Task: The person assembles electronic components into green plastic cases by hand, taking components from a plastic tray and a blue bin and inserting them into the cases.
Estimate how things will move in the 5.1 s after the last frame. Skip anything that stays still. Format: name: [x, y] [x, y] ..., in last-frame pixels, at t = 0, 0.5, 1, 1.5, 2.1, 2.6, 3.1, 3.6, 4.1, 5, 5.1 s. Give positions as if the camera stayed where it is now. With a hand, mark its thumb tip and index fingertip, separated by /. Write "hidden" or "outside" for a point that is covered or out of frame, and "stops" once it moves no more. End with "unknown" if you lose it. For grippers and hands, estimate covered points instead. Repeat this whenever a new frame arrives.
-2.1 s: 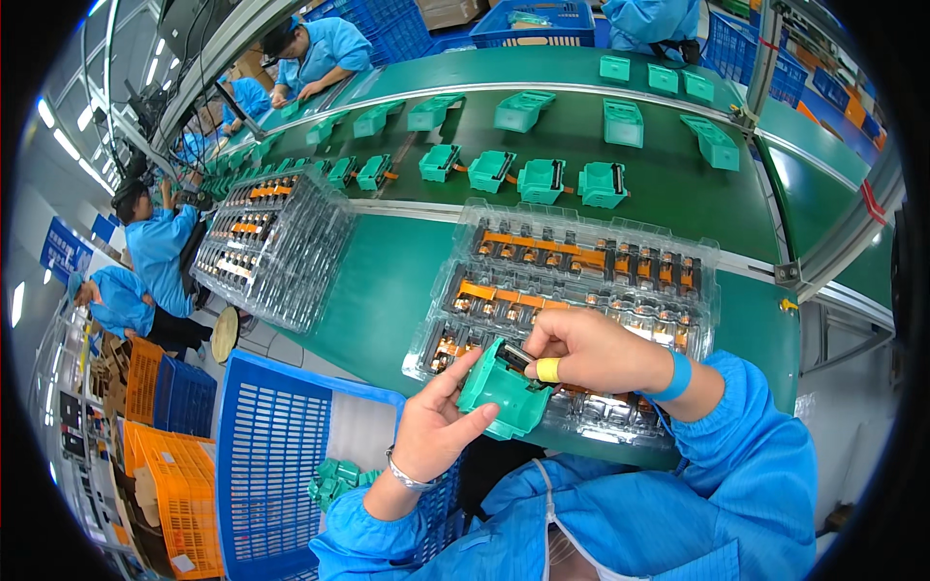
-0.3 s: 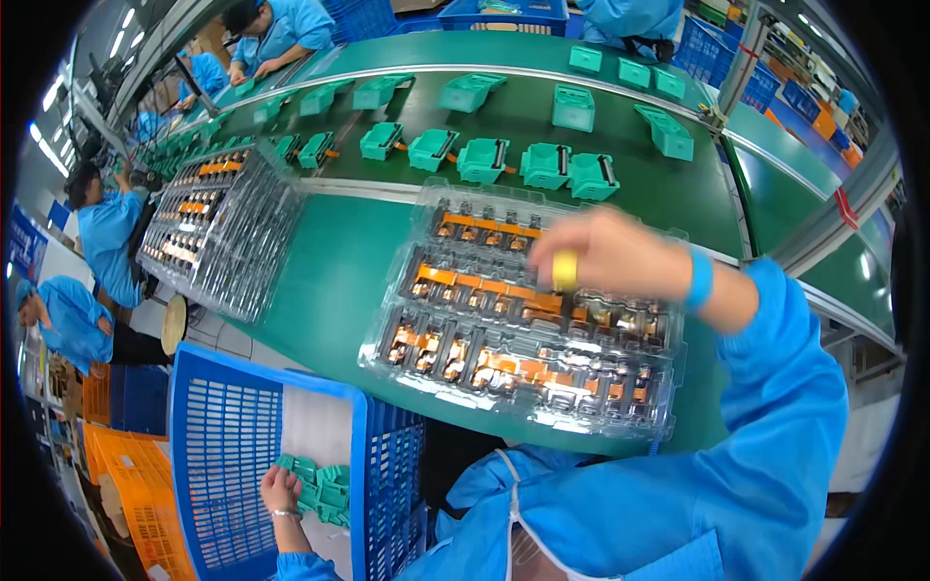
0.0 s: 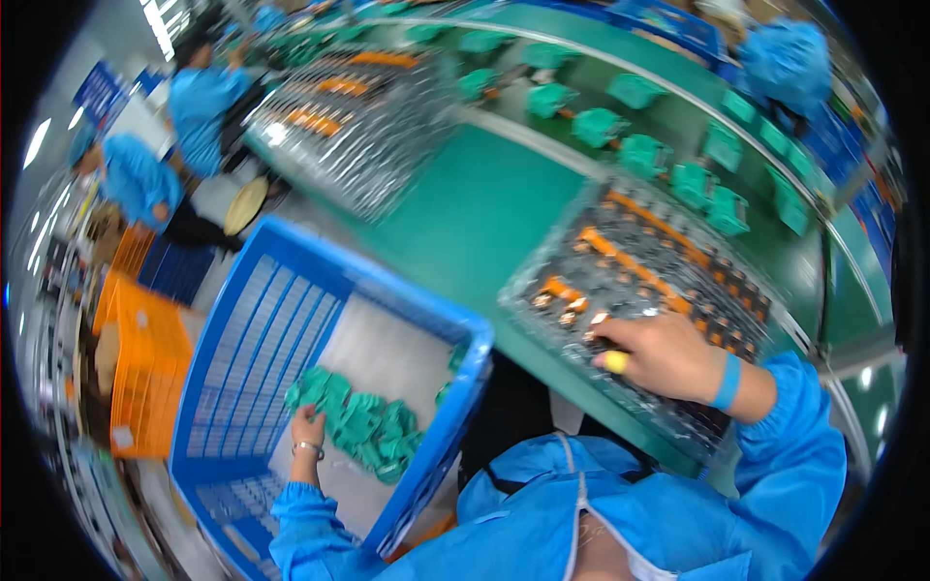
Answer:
green plastic case: hidden hidden [361, 392] [338, 341] [476, 330] [550, 331] [576, 320] [582, 334] [596, 346] [721, 220] [717, 217]
black component with orange ribbon cable: hidden [659, 327] [687, 319] [664, 289] [650, 308] [657, 316] [649, 312] [636, 321] [642, 331] [732, 222] [729, 220]
left hand: [321, 414]/[311, 407] [362, 400]/[361, 381] [365, 405]/[352, 386] [314, 351]/[340, 334] [477, 339]/[497, 317] [545, 338]/[560, 317] [565, 363]/[551, 335] [573, 385]/[561, 351] [586, 399]/[573, 364] [398, 339]/[373, 309] [335, 353]/[314, 334]
right hand: [604, 360]/[605, 339] [642, 353]/[661, 343] [682, 330]/[669, 311] [668, 295]/[670, 289] [664, 314]/[659, 307] [664, 329]/[667, 315] [657, 329]/[667, 319] [641, 334]/[646, 329] [639, 343]/[639, 330] [735, 220]/[738, 226] [732, 219]/[735, 225]

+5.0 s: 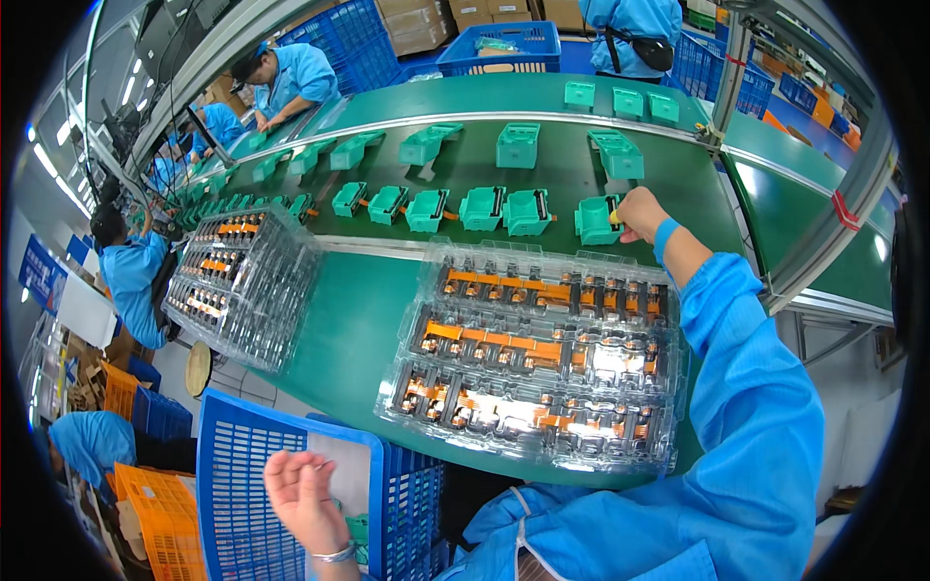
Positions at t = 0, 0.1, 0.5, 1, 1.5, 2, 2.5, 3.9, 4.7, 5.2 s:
green plastic case: [597, 219] [593, 218] [576, 221] [542, 226] stops
black component with orange ribbon cable: [613, 214] [610, 212] hidden hidden hidden hidden hidden [549, 208] stops
green plastic case: hidden hidden hidden hidden hidden [367, 516] [313, 443] [454, 431] [466, 429] [606, 202]
black component with orange ribbon cable: hidden hidden hidden hidden [521, 348] [519, 347] [528, 333] [474, 397] [480, 410] [628, 196]
left hand: [305, 467]/[282, 449] [278, 486]/[260, 475] [294, 522]/[285, 519] [340, 564]/[331, 561] [379, 521]/[357, 513] [354, 520]/[347, 513] [283, 460]/[283, 413] [459, 457]/[426, 399] [453, 453]/[431, 403] [395, 436]/[382, 401]
right hand: [609, 213]/[616, 216] [607, 214]/[613, 217] [553, 231]/[552, 220] [447, 428]/[456, 407] [468, 395]/[485, 375] [473, 370]/[474, 363] [501, 358]/[500, 345] [485, 409]/[488, 396] [486, 423]/[491, 406] [626, 199]/[633, 202]

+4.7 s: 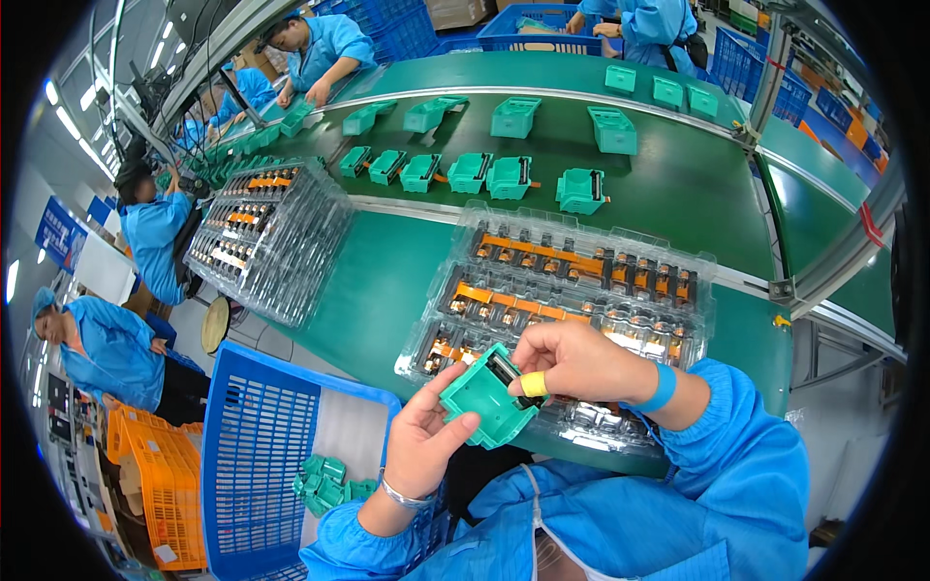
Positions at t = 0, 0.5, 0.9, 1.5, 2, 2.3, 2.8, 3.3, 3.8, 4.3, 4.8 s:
green plastic case: [491, 397] [647, 186] [643, 202] [594, 199] stops
black component with orange ribbon cable: [509, 378] [667, 183] [661, 196] hidden hidden hidden hidden [608, 187] stops
green plastic case: hidden hidden hidden hidden [339, 494] [335, 493] [270, 437] [414, 354] [459, 372] [469, 383] [479, 395]
black component with orange ribbon cable: hidden hidden hidden hidden [434, 311] [445, 292] [486, 285] [509, 319] [494, 352] [498, 362] [505, 374]
left hand: [477, 419]/[459, 367] [420, 397]/[410, 361] [314, 419]/[304, 402] [322, 502]/[316, 499] [343, 497]/[332, 502] [336, 507]/[325, 509] [266, 453]/[269, 438] [404, 399]/[402, 358] [467, 420]/[448, 395] [469, 427]/[452, 406] [485, 439]/[468, 420]
right hand: [514, 391]/[520, 375] [665, 186]/[672, 190] [655, 195]/[662, 200] [463, 312]/[457, 284] [461, 298]/[460, 283] [468, 288]/[460, 264] [516, 254]/[509, 258] [538, 323]/[533, 300] [513, 368]/[523, 354] [508, 373]/[514, 360] [511, 391]/[512, 372]

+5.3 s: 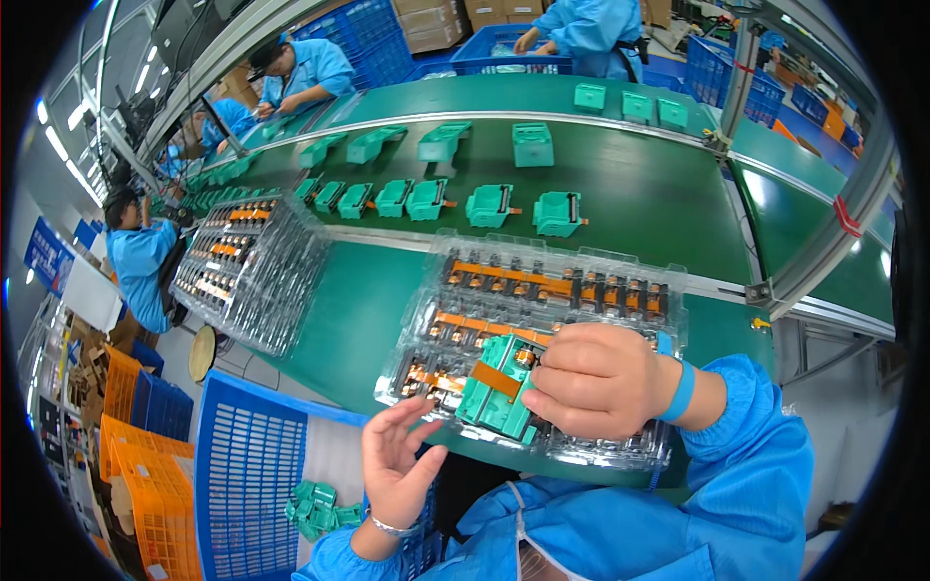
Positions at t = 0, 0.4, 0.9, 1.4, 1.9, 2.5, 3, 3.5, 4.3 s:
green plastic case: [500, 386] [571, 234] [621, 223] [566, 226] stops
black component with orange ribbon cable: [529, 375] [601, 237] [635, 215] [561, 218] stops
green plastic case: hidden hidden hidden hidden [361, 518] [365, 517] [283, 476] [408, 404] [437, 410]
black component with orange ribbon cable: hidden hidden hidden hidden [412, 380] [454, 364] [475, 347] [479, 361] [466, 378]
left hand: [446, 452]/[406, 409] [408, 437]/[374, 406] [274, 486]/[258, 477] [308, 551]/[307, 551] [339, 554]/[333, 553] [353, 524]/[346, 521] [276, 475]/[271, 463] [398, 435]/[386, 393] [441, 443]/[407, 392]
right hand: [548, 404]/[544, 394] [612, 242]/[614, 230] [632, 217]/[638, 218] [500, 312]/[491, 306] [419, 396]/[426, 380] [455, 371]/[453, 343] [477, 346]/[470, 333] [487, 373]/[484, 352] [478, 392]/[479, 380]

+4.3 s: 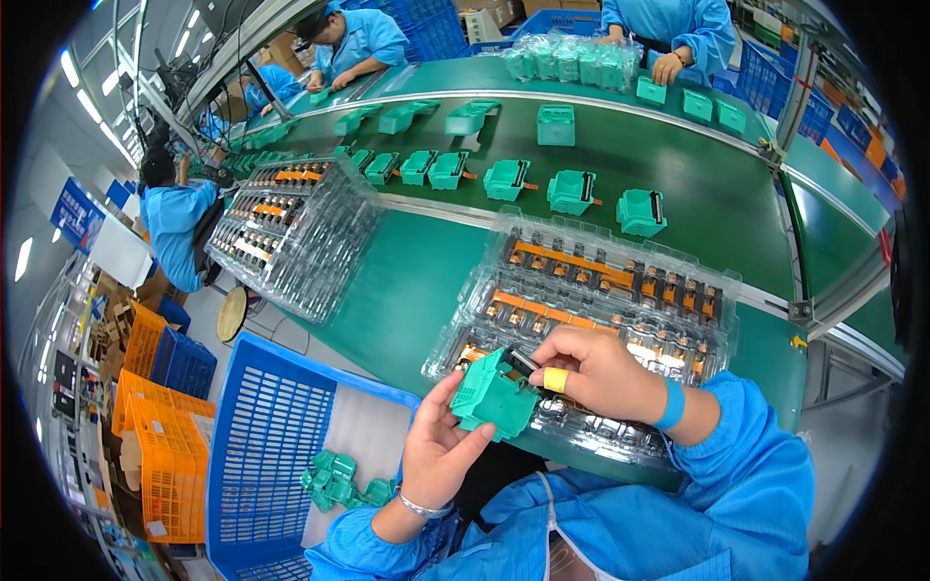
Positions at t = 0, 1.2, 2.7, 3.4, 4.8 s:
green plastic case: [494, 395] [502, 414] [673, 221] [625, 213] [625, 213]
black component with orange ribbon cable: [526, 365] [528, 396] [687, 217] hidden hidden
black component with orange ribbon cable: hidden hidden hidden [466, 365] [511, 295]
left hand: [493, 430]/[462, 374] [497, 446]/[470, 384] [396, 395]/[368, 365] [292, 495]/[282, 489] [330, 454]/[331, 449]
right hand: [538, 380]/[540, 368] [534, 408]/[536, 390] [685, 216]/[693, 220] [471, 381]/[464, 352] [522, 296]/[508, 262]

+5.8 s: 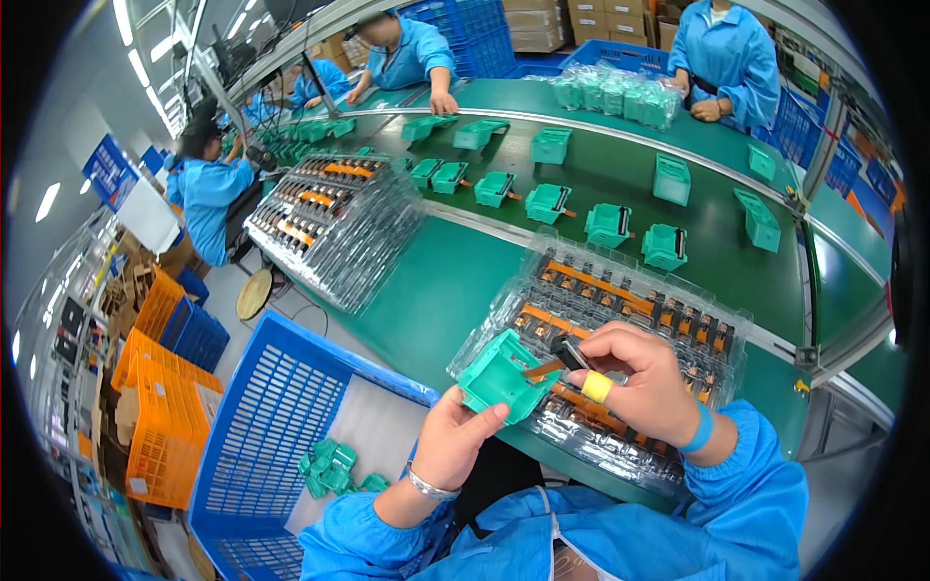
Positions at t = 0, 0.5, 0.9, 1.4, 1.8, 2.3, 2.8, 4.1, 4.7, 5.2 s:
green plastic case: [504, 378] [522, 382] [528, 387] [544, 399] [549, 403] [548, 404] [548, 414] [701, 249] [683, 250] [739, 276]
black component with orange ribbon cable: [573, 357] [559, 362] [562, 368] [566, 384] [567, 390] [569, 395] [571, 400] [714, 248] [695, 250] hidden
left hand: [500, 408]/[499, 375] [525, 420]/[516, 390] [524, 425]/[517, 394] [541, 438]/[532, 404] [540, 439]/[534, 407] [538, 438]/[532, 405] [540, 454]/[531, 417] [452, 381]/[436, 356] [486, 386]/[472, 353] [472, 336]/[467, 324]
right hand: [576, 380]/[581, 359] [565, 384]/[581, 370] [565, 385]/[576, 378] [566, 406]/[571, 385] [565, 410]/[580, 392] [566, 392]/[555, 381] [576, 411]/[574, 391] [709, 246]/[714, 248] [690, 244]/[696, 252] [716, 432]/[727, 405]

